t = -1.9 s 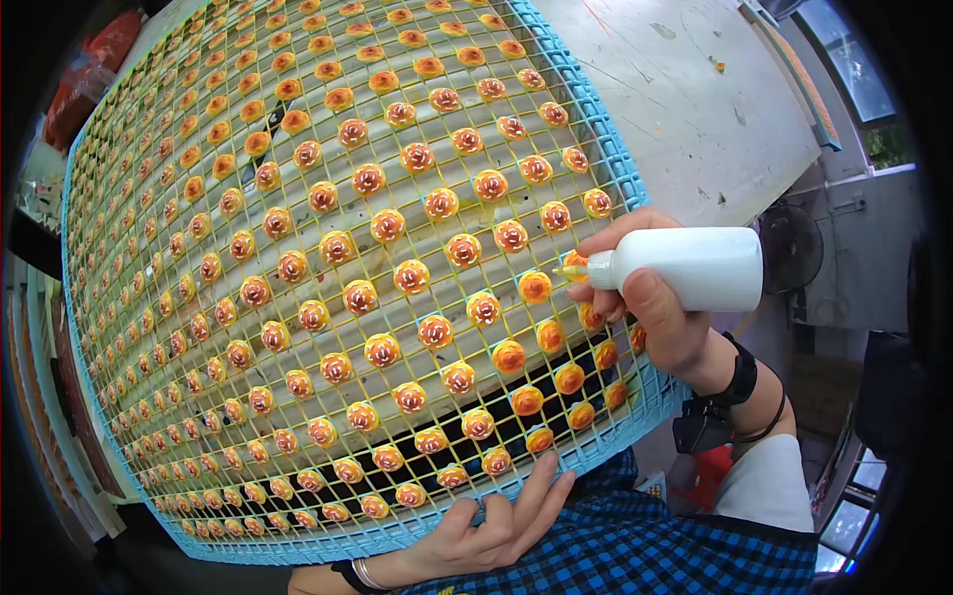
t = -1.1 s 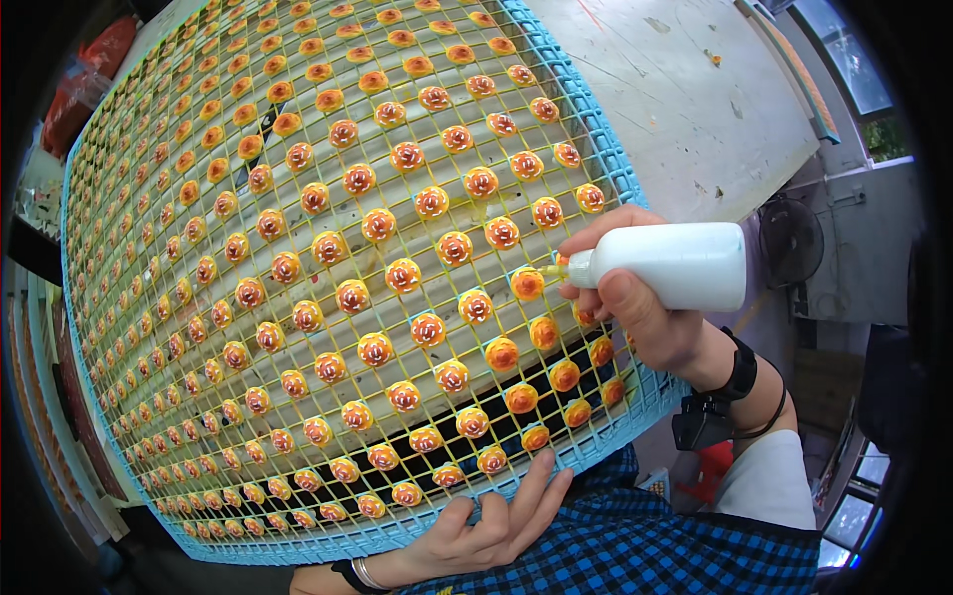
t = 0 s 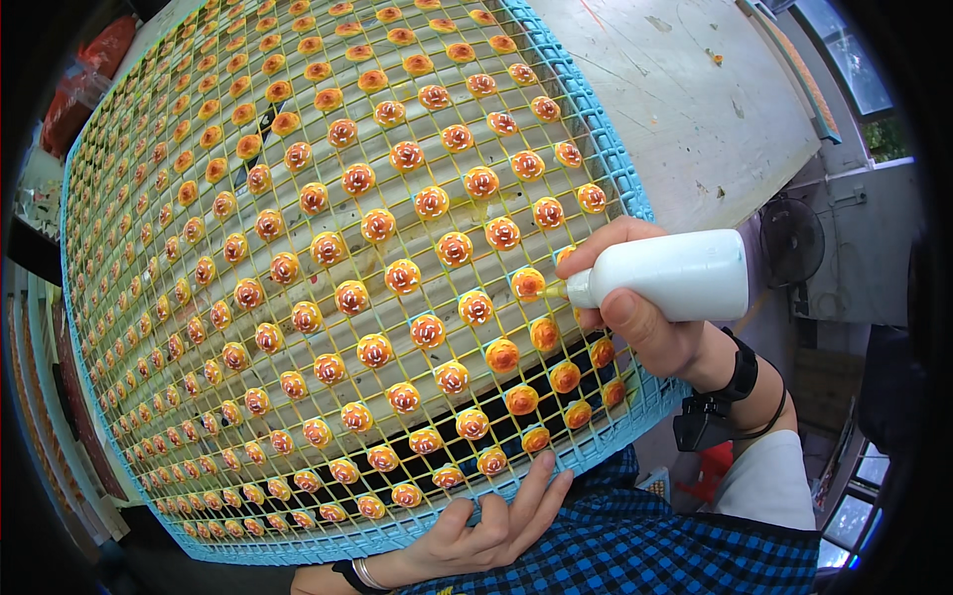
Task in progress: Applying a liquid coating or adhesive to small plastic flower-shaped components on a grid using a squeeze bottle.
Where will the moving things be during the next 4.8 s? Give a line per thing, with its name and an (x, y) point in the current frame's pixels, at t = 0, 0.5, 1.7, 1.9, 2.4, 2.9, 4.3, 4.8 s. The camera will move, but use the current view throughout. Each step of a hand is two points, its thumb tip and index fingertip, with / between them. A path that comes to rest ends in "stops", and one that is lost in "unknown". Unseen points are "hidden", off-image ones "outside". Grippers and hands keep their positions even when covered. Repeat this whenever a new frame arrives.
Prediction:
white squeeze bottle: (666, 277) (673, 274) (680, 263) (680, 265) (684, 260) stops
right hand: (614, 304)/(575, 260) (626, 301)/(581, 265) (604, 279)/(599, 273) (617, 284)/(597, 267) (623, 273)/(599, 261) (636, 267)/(597, 247) (629, 268)/(595, 248) (640, 262)/(599, 245)

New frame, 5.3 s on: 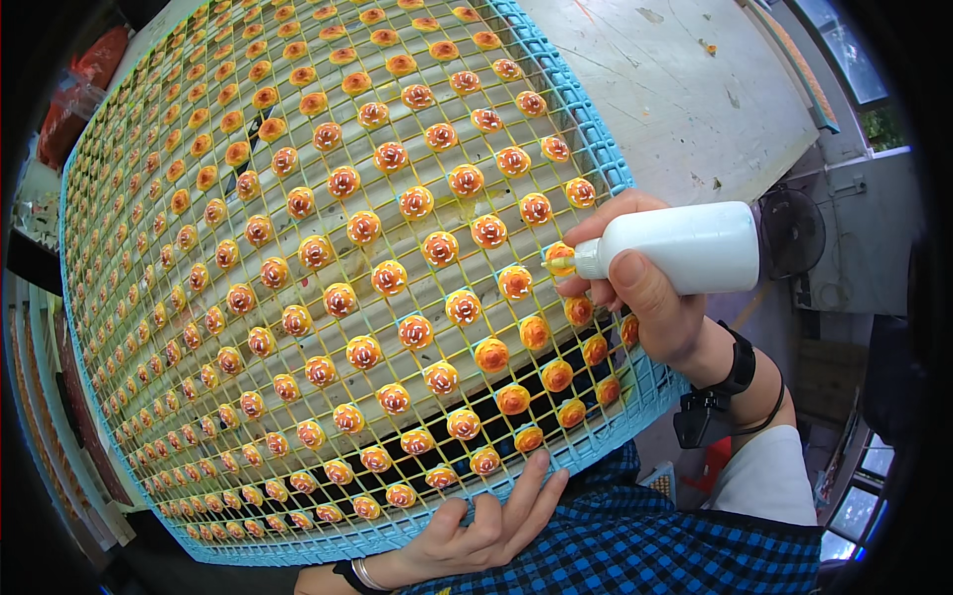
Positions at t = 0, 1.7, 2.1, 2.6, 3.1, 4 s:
white squeeze bottle: (676, 248) (672, 255) (672, 255) (676, 252) (677, 255) (664, 266)
right hand: (596, 262)/(593, 263) (590, 275)/(583, 260) (591, 277)/(583, 265) (599, 271)/(589, 263) (596, 279)/(585, 268) (587, 292)/(574, 276)

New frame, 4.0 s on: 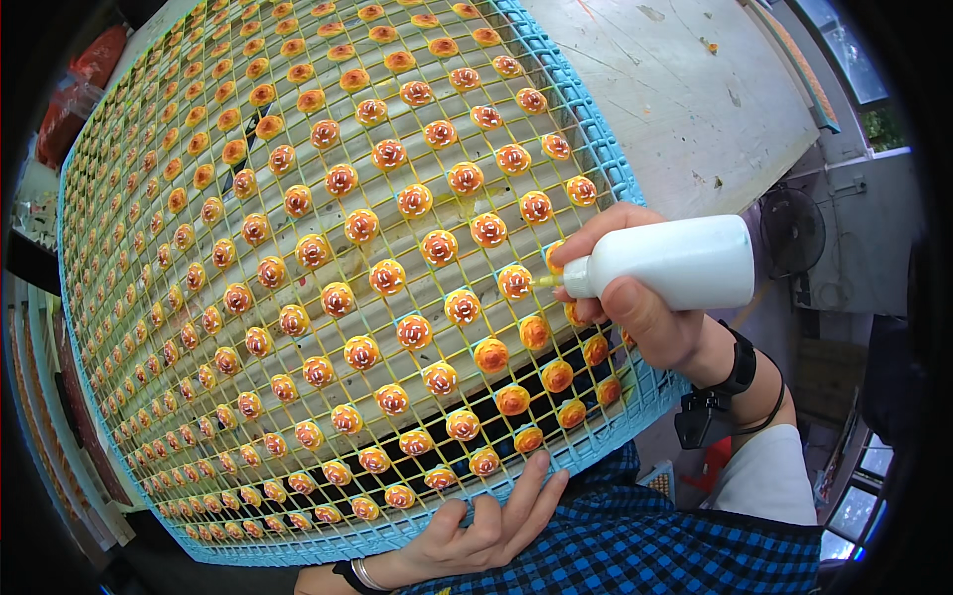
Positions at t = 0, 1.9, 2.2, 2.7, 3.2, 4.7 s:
white squeeze bottle: (667, 265) (694, 257) (694, 258) (699, 261) (707, 264) (713, 251)
right hand: (589, 291)/(576, 274) (621, 258)/(616, 251) (625, 262)/(614, 254) (662, 270)/(617, 240) (641, 267)/(630, 267) (681, 247)/(634, 231)

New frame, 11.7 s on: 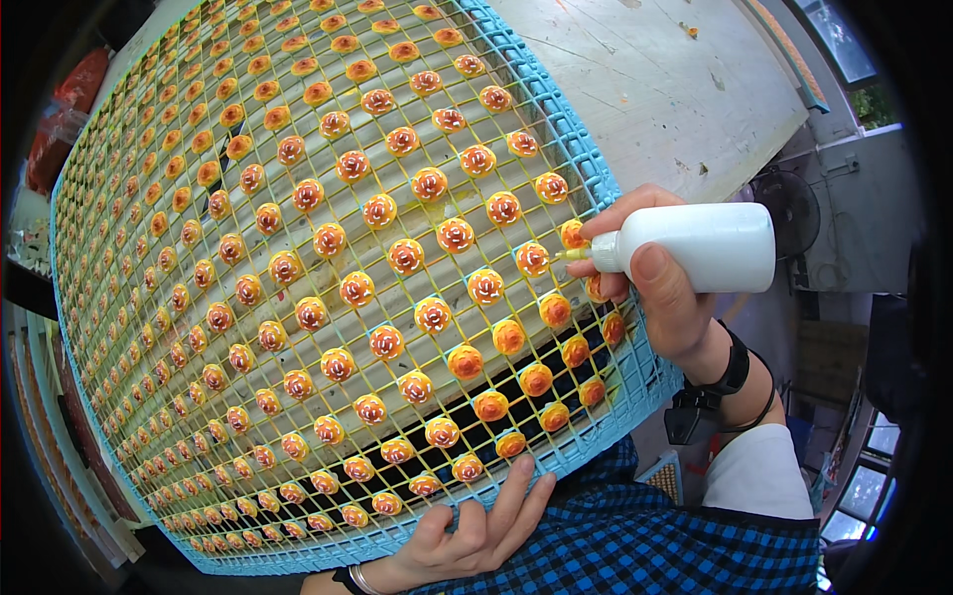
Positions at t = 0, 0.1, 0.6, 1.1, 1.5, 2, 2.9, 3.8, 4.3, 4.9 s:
white squeeze bottle: (691, 248) (691, 248) (692, 246) (705, 249) (733, 256) (692, 277) (733, 242) (705, 266) (712, 273) (710, 277)
right hand: (624, 249)/(597, 243) (622, 248)/(599, 244) (624, 247)/(600, 240) (636, 242)/(612, 232) (686, 261)/(644, 239) (620, 288)/(603, 270) (695, 241)/(650, 213) (656, 261)/(628, 215) (670, 272)/(630, 223) (650, 277)/(628, 237)

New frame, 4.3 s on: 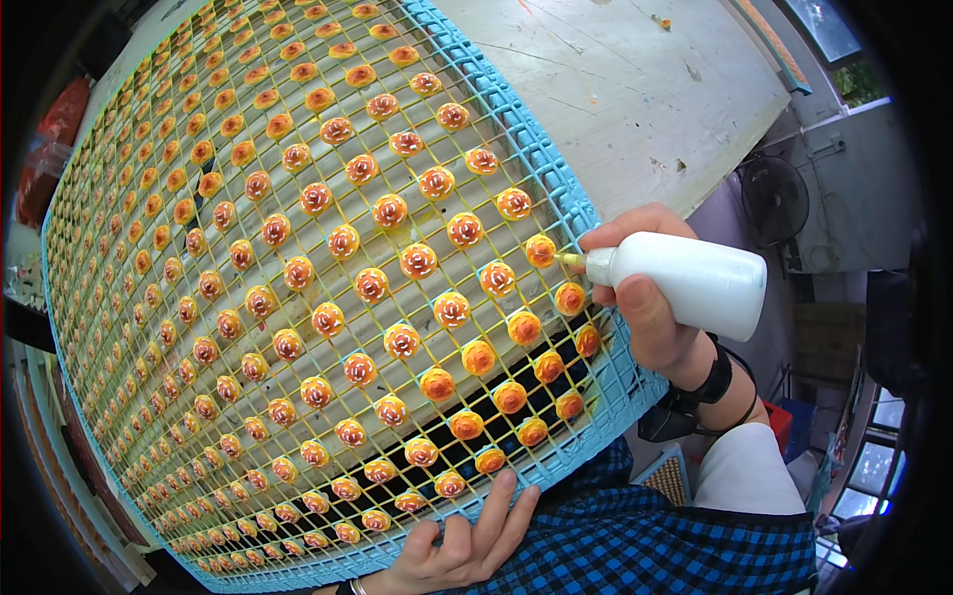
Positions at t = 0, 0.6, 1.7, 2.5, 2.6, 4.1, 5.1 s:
right hand: (634, 287)/(598, 233) (616, 291)/(596, 248) (629, 268)/(615, 257) (642, 261)/(614, 240) (642, 262)/(614, 241) (629, 255)/(618, 249) (631, 252)/(603, 223)

